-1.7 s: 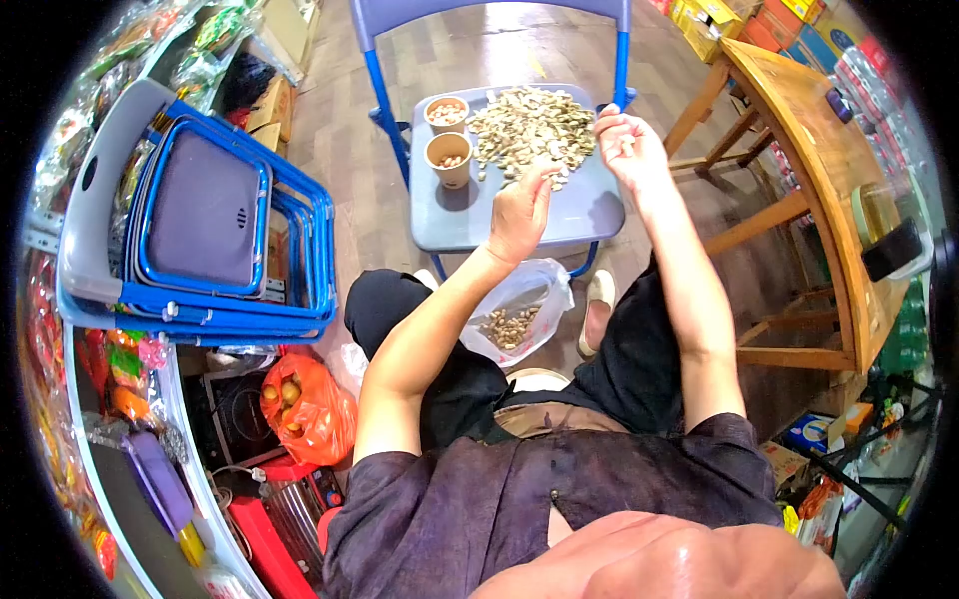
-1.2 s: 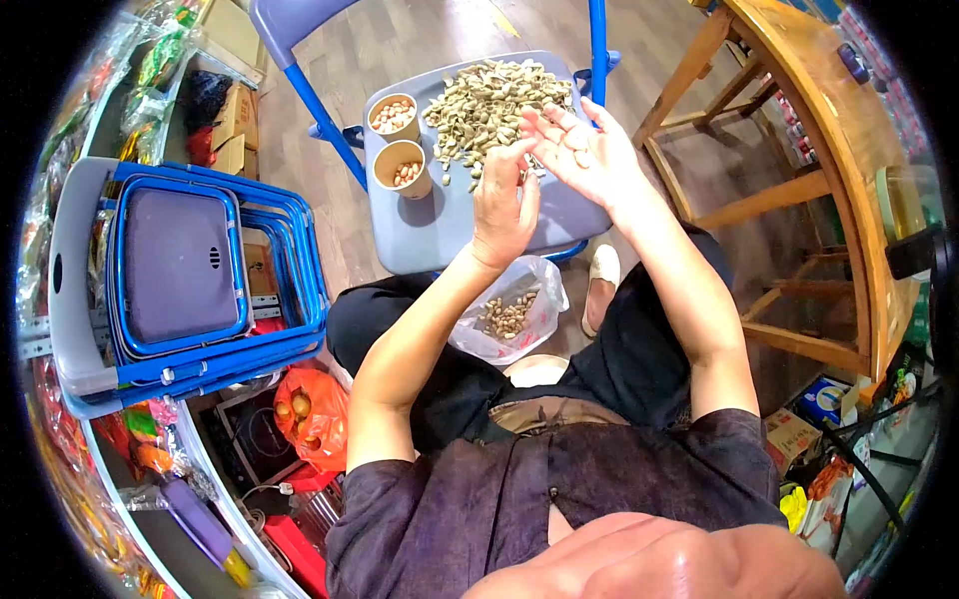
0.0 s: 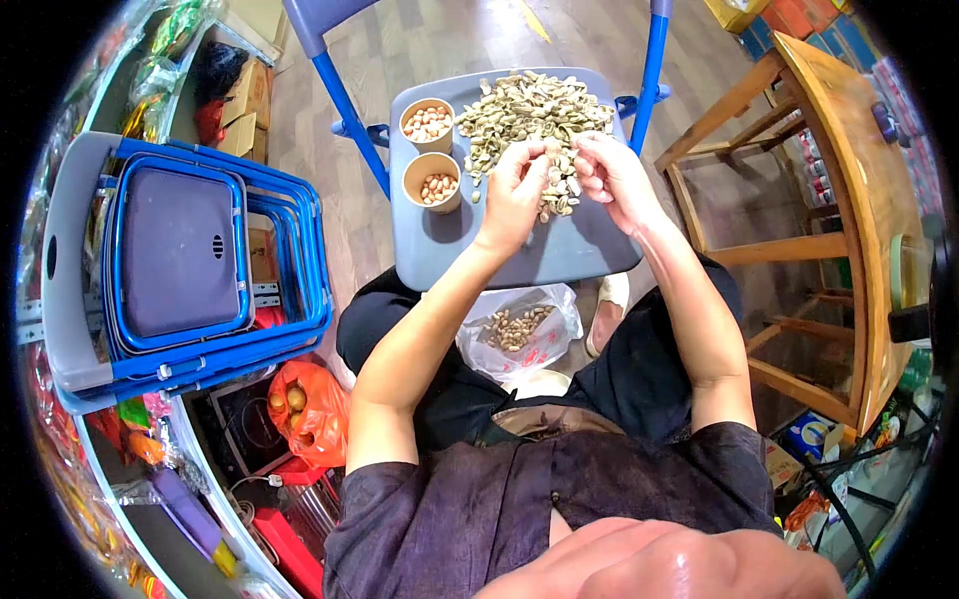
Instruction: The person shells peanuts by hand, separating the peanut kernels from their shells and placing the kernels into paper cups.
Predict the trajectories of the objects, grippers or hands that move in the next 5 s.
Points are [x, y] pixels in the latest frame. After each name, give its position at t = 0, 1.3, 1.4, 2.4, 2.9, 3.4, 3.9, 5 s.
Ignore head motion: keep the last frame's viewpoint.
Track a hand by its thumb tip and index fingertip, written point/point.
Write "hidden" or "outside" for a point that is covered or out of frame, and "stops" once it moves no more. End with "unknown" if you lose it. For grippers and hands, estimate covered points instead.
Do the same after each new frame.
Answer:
peanut in shell: [557, 147] [561, 159] [559, 160] [560, 166] [564, 161] [568, 166] [565, 169] [563, 175]
left hand: [546, 161]/[552, 154] [554, 170]/[561, 165] [555, 171]/[561, 166] [564, 178]/[565, 162] [565, 173]/[568, 162] [565, 175]/[566, 172] [555, 162]/[559, 156] [552, 176]/[567, 166]
right hand: [583, 143]/[575, 150] [564, 168]/[579, 184] [562, 169]/[571, 182] [568, 163]/[560, 180] [575, 155]/[565, 185] [572, 162]/[566, 192] stops

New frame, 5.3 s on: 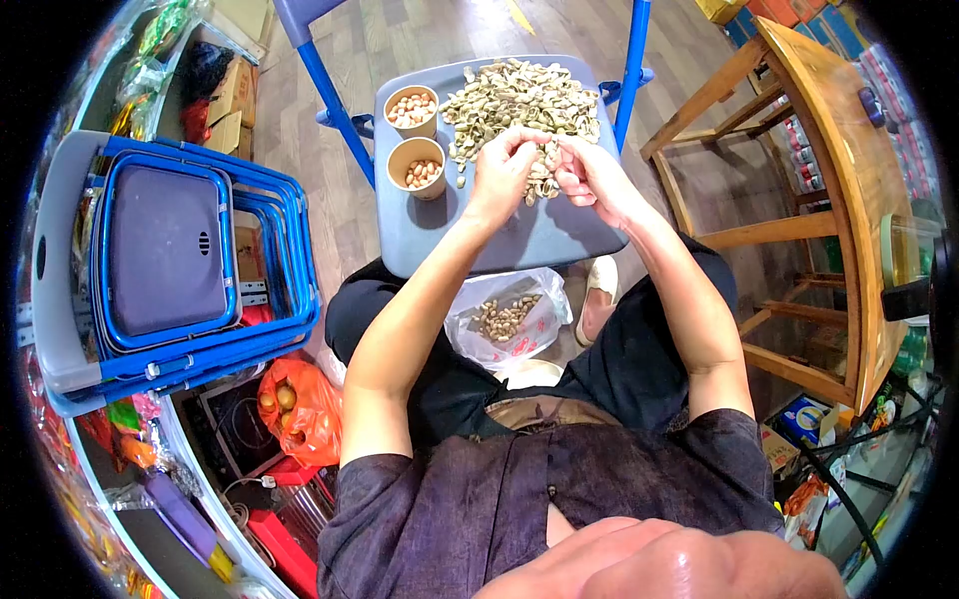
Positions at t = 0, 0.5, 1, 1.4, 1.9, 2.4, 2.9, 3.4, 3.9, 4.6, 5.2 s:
peanut in shell: hidden hidden hidden hidden hidden hidden hidden hidden hidden [574, 171] [550, 151]
left hand: [530, 146]/[546, 142] [546, 156]/[548, 151] [492, 156]/[508, 149] [409, 169]/[415, 150] [347, 188]/[352, 172] [394, 219]/[400, 208] [481, 239]/[497, 238] [516, 232]/[534, 207] [555, 201]/[581, 179] [537, 189]/[531, 178] [553, 163]/[553, 147]
right hand: [564, 137]/[564, 165] [554, 145]/[557, 171] [548, 144]/[543, 145] [556, 166]/[548, 162] [695, 287]/[724, 273] [676, 254]/[682, 241] [697, 172]/[702, 170] [581, 111]/[576, 130] [589, 112]/[542, 117] [592, 152]/[572, 174] [566, 158]/[546, 170]

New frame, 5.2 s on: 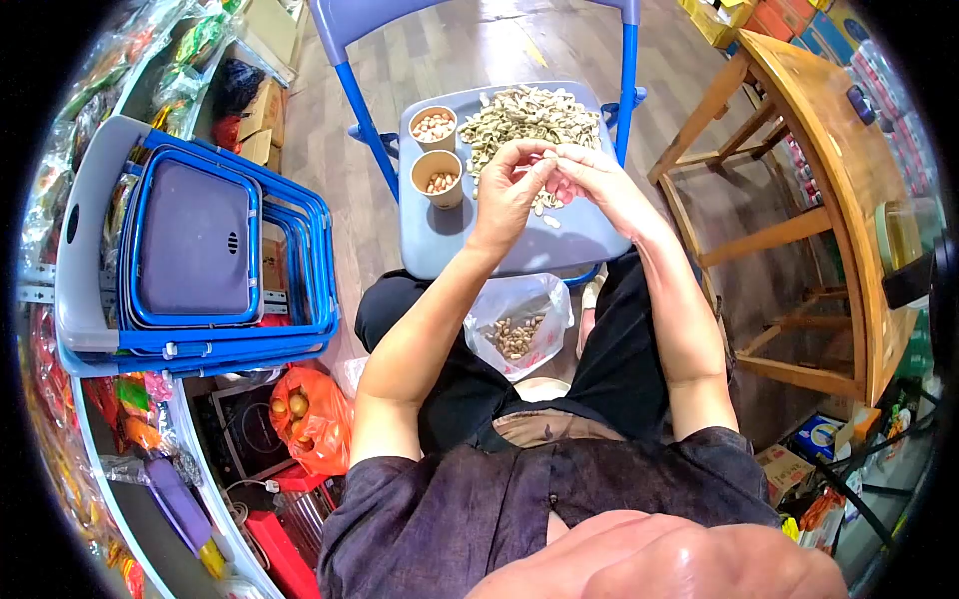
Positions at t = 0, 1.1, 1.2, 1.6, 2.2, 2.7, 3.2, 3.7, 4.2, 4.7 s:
peanut in shell: [548, 153] [528, 163] [529, 164] [533, 167] [538, 164] [537, 168] [539, 176] [543, 185] [539, 172] [535, 170]
left hand: [552, 163]/[551, 150] [530, 172]/[528, 162] [528, 175]/[527, 164] [532, 182]/[537, 161] [533, 176]/[533, 165] [537, 178]/[538, 170] [541, 185]/[533, 179] [541, 192]/[535, 186] [522, 165]/[531, 162] [522, 168]/[538, 165]
right hand: [561, 157]/[546, 169] [536, 161]/[540, 193] [535, 167]/[539, 189] [535, 171]/[544, 180] [543, 158]/[539, 190] [542, 157]/[555, 189] [547, 172]/[554, 199] [544, 185]/[551, 210] [546, 169]/[539, 188] [544, 158]/[532, 176]

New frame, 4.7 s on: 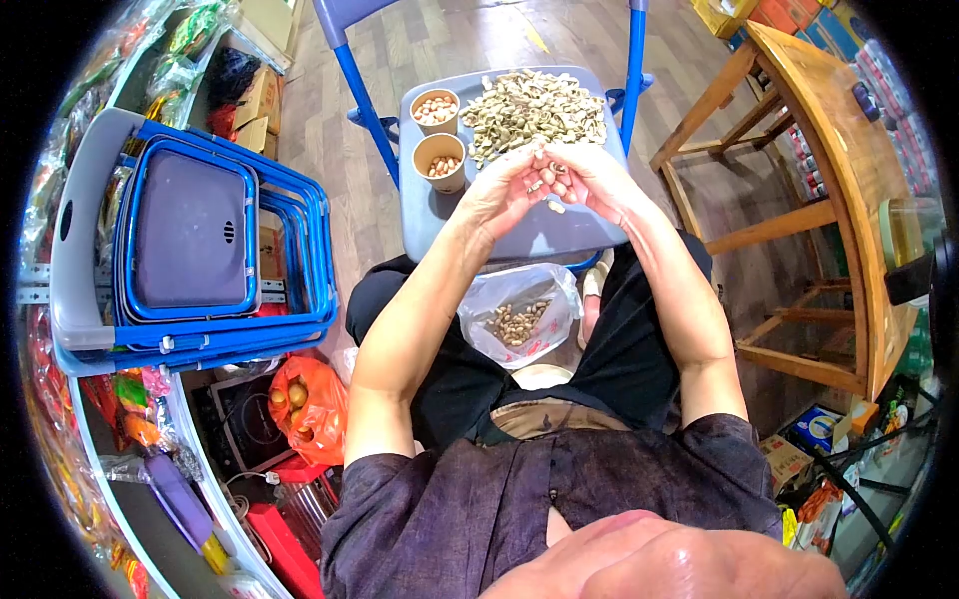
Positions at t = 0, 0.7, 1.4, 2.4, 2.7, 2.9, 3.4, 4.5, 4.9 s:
left hand: [529, 151]/[546, 149] [542, 156]/[550, 150] [534, 160]/[541, 150] [437, 150]/[446, 134] [424, 152]/[432, 136] [407, 165]/[415, 153] [509, 270]/[515, 261] [474, 270]/[474, 257] [453, 245]/[458, 232]
right hand: [552, 141]/[540, 160] [550, 146]/[550, 168] [544, 157]/[547, 175] [547, 141]/[550, 123] [550, 164]/[548, 146] [530, 220]/[522, 220] [533, 335]/[534, 330] [512, 315]/[513, 305] [501, 316]/[501, 305]

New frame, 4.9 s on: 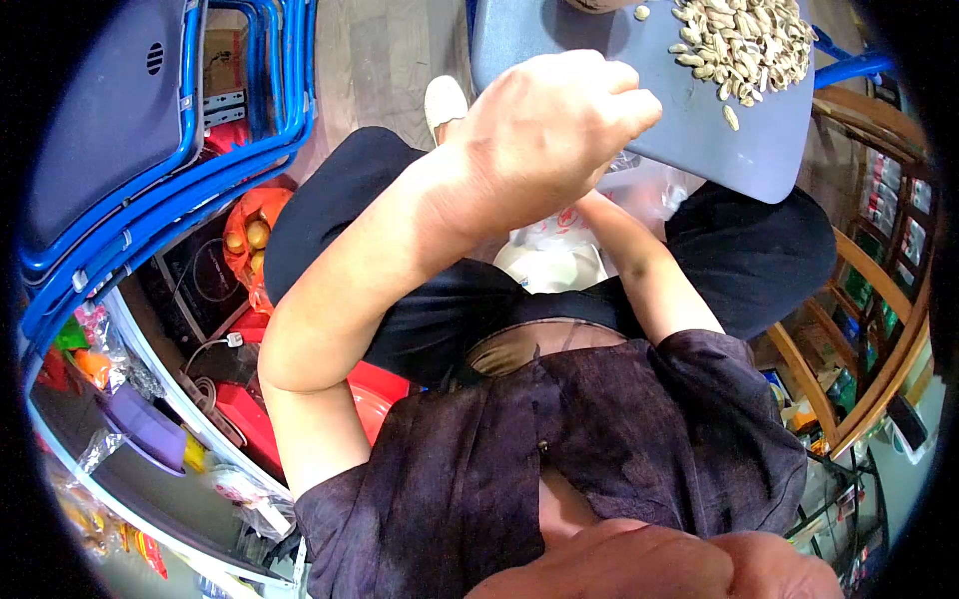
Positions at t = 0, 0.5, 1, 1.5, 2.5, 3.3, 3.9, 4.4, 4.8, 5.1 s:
handful of unshelled peanuts: hidden hidden hidden [580, 195] [892, 118] [840, 67] [840, 85] hidden hidden hidden
left hand: [614, 132]/[641, 116] [615, 138]/[641, 119] [623, 143]/[648, 120] [758, 158]/[775, 156] unknown
right hand: [538, 165]/[540, 150] [525, 159]/[525, 147] [525, 159]/[522, 151] [576, 204]/[564, 201] unknown

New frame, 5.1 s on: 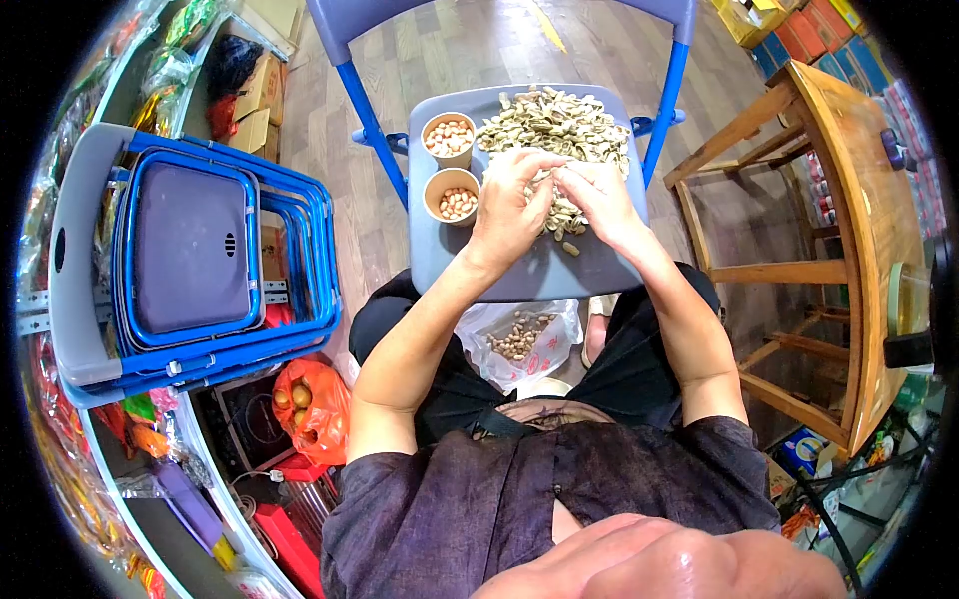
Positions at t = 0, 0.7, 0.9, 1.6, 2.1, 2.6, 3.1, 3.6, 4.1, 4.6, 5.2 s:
left hand: [547, 183]/[559, 161] [552, 183]/[550, 172] [555, 184]/[555, 173] [572, 181]/[569, 176] [552, 163]/[568, 162] [570, 176]/[576, 166] [560, 172]/[565, 171] [549, 169]/[557, 169] [546, 178]/[553, 180] [557, 180]/[557, 168] [549, 177]/[548, 175]
right hand: [558, 174]/[564, 192] [559, 168]/[565, 196] [563, 167]/[567, 195] [575, 168]/[573, 195] [573, 185]/[573, 199] [577, 159]/[581, 191] [570, 169]/[560, 188] [555, 173]/[551, 184] [564, 170]/[572, 205] [571, 161]/[577, 201] [558, 179]/[569, 213]

